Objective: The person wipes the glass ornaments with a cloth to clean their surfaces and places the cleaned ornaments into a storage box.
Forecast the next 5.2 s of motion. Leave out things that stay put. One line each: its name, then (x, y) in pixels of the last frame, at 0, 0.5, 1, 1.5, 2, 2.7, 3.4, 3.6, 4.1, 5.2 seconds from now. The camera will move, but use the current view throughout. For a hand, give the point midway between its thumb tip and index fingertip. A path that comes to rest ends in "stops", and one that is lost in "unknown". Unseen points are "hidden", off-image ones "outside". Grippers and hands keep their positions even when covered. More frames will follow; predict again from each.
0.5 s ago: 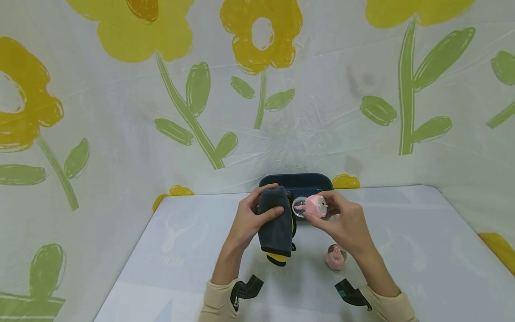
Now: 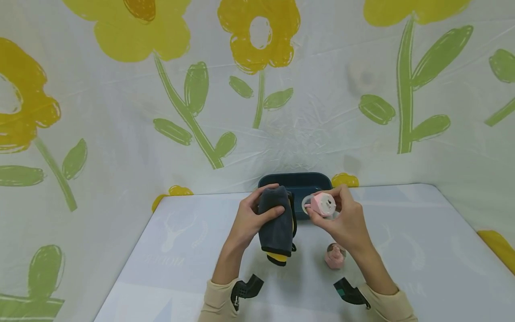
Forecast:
glass globe with pink base: (319, 205) (318, 198) (313, 197) (310, 199) (309, 199) (297, 206) (297, 211) (299, 212) (297, 209) (296, 207)
left hand: (279, 198) (277, 197) (278, 198) (278, 198) (277, 197) (270, 192) (278, 198) (280, 200) (279, 198) (277, 197)
right hand: (316, 206) (309, 199) (311, 200) (311, 200) (308, 202) (300, 212) (298, 213) stops

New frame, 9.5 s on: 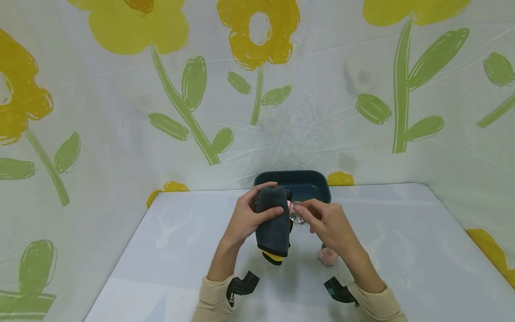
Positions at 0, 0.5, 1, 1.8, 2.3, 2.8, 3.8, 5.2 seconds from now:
dark gray and yellow cloth: (273, 224) (273, 222) (269, 219) (272, 221) (275, 225) (269, 220) (255, 213) (255, 213)
glass globe with pink base: (295, 212) (296, 210) (293, 207) (295, 208) (297, 212) (293, 208) (292, 200) (292, 194)
left hand: (278, 197) (276, 196) (271, 194) (275, 195) (280, 199) (273, 194) (255, 188) (254, 188)
right hand: (296, 212) (293, 210) (291, 211) (293, 208) (297, 211) (290, 211) (294, 200) (291, 192)

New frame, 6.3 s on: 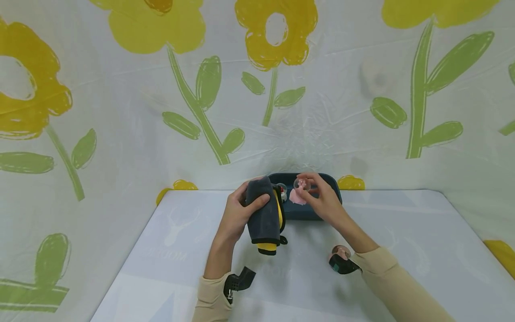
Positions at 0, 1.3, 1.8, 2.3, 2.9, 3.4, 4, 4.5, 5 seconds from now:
right hand: (296, 184) (296, 181) (294, 182) (296, 186) (295, 189) (296, 190) (295, 190) (296, 191) (300, 198)

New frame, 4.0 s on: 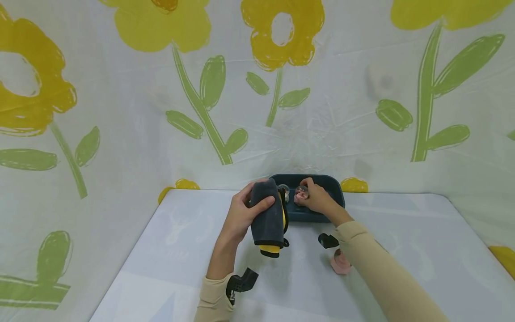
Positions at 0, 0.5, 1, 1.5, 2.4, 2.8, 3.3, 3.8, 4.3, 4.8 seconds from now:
right hand: (298, 192) (299, 192) (303, 199) (305, 205) (321, 224) (332, 237) (337, 251) (338, 260) stops

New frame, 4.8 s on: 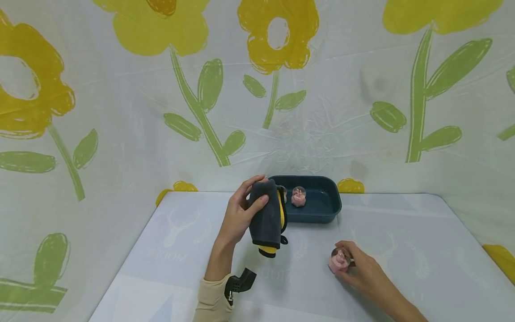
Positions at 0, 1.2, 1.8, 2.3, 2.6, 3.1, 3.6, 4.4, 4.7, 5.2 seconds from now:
dark gray and yellow cloth: (266, 216) (269, 218) (269, 218) (271, 219) (272, 220) (274, 220) (274, 220) stops
glass globe with pink base: (339, 260) (334, 210) (328, 197) (325, 199) (319, 197) (314, 199) (301, 205) (297, 209) stops
left hand: (264, 189) (266, 190) (266, 191) (269, 191) (270, 191) (271, 191) (273, 192) (275, 192) (276, 194) (278, 196)
right hand: (335, 260) (332, 209) (330, 198) (328, 195) (323, 197) (317, 203) (305, 209) (301, 218) (301, 211) (301, 211)

